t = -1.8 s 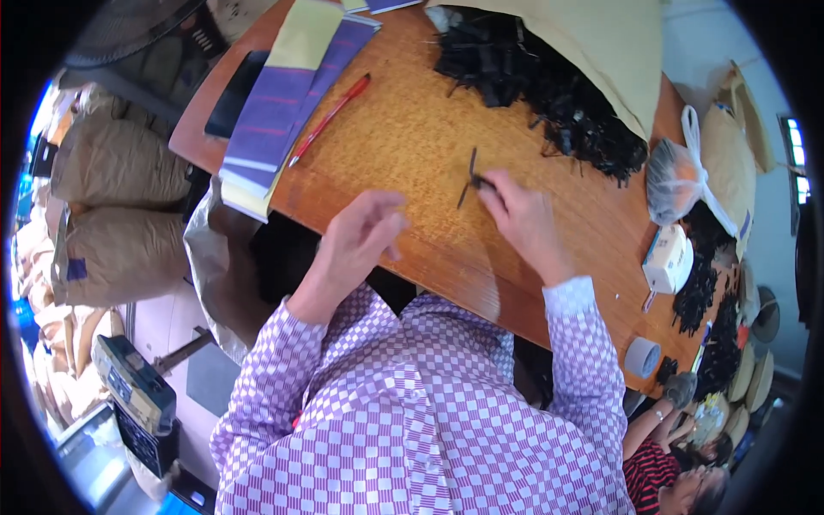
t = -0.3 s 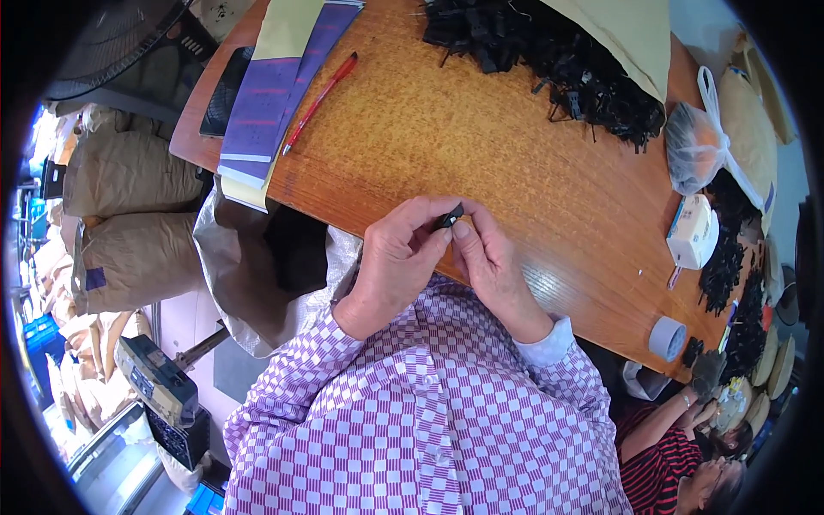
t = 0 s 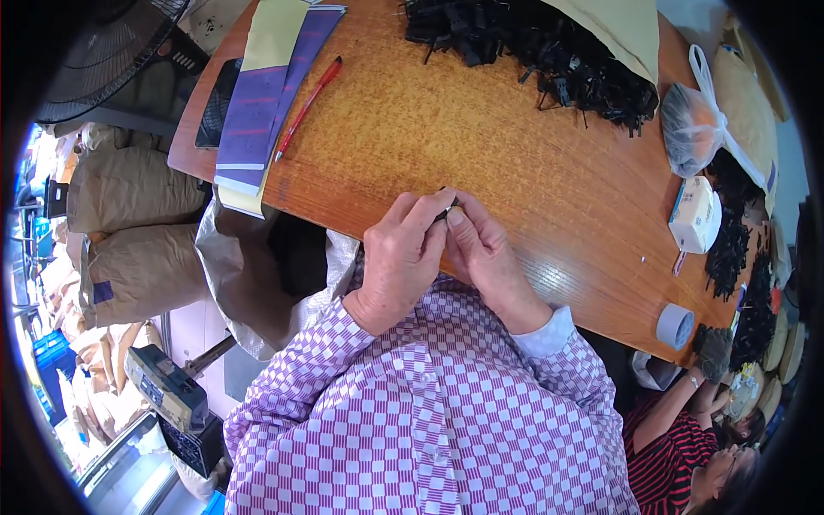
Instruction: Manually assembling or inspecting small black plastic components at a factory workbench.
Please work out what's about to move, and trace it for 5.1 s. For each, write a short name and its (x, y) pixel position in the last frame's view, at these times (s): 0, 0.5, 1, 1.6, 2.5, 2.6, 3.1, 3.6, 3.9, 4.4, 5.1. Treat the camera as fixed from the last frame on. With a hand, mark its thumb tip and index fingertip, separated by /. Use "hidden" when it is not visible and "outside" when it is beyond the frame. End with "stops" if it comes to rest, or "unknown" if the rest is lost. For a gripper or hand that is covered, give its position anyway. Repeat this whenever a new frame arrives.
small black plastic part: (445, 212) (431, 211) (407, 190) (436, 254) (409, 219) (411, 207) (432, 221) (496, 198) (506, 221) (529, 246) hidden
small black plastic part: hidden hidden hidden hidden hidden hidden (564, 96) (541, 174) (551, 213) (558, 234) (527, 232)
small metal trimming blade: (451, 207) (439, 207) (449, 215) (462, 225) (421, 219) (423, 204) (492, 181) (555, 163) (562, 215) (560, 240) (531, 233)
left hand: (436, 223)/(446, 194) (436, 222)/(439, 191) (410, 205)/(403, 170) (435, 264)/(452, 225) (418, 231)/(411, 210) (419, 218)/(409, 196) (443, 179)/(444, 203) (531, 199)/(529, 158) (549, 229)/(547, 207) (553, 249)/(562, 227) (525, 244)/(532, 224)
right hand: (451, 208)/(435, 194) (440, 213)/(432, 199) (437, 203)/(432, 186) (451, 245)/(438, 237) (427, 223)/(422, 229) (427, 213)/(423, 219) (559, 95)/(577, 87) (544, 163)/(537, 170) (555, 220)/(544, 215) (564, 246)/(558, 226) (537, 237)/(530, 217)

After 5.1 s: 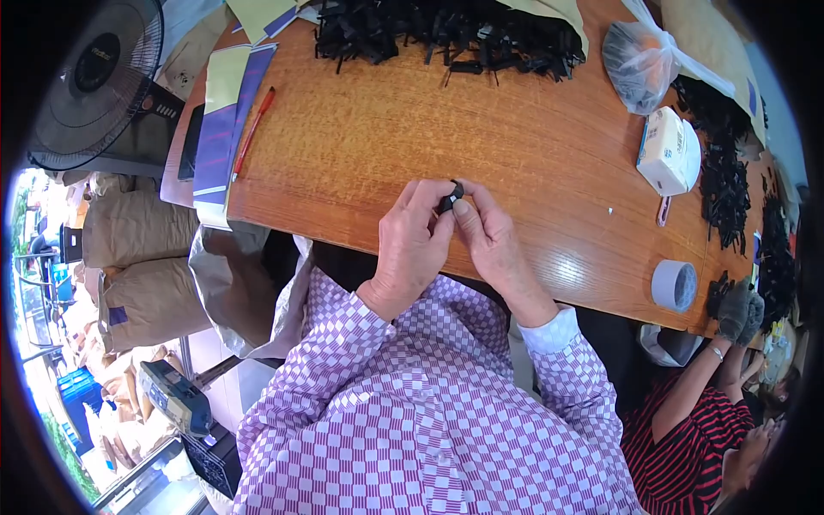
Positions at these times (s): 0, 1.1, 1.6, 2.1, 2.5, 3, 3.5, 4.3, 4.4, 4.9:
small black plastic part: (448, 200) (366, 291) (346, 271) (278, 260) hidden hidden hidden hidden hidden hidden
small metal trimming blade: (453, 200) (385, 276) (356, 273) (431, 112) (481, 23) outside hidden hidden hidden hidden
pile of black plastic parts: (448, 33) (448, 33) (448, 33) (448, 33) (448, 33) (448, 33) (448, 33) (457, 61) (457, 61) (449, 67)
large tan paper sack: (554, 8) (554, 8) (554, 8) (554, 8) (554, 8) outside outside outside stops
left hand: (449, 212)/(448, 190) (376, 306)/(369, 270) (358, 284)/(347, 260) (285, 263)/(273, 248) (318, 197)/(322, 164) outside unknown
right hand: (458, 202)/(452, 185) (363, 296)/(369, 289) (360, 278)/(356, 275) (324, 242)/(322, 233) (479, 41)/(478, 32) outside outside outside outside outside

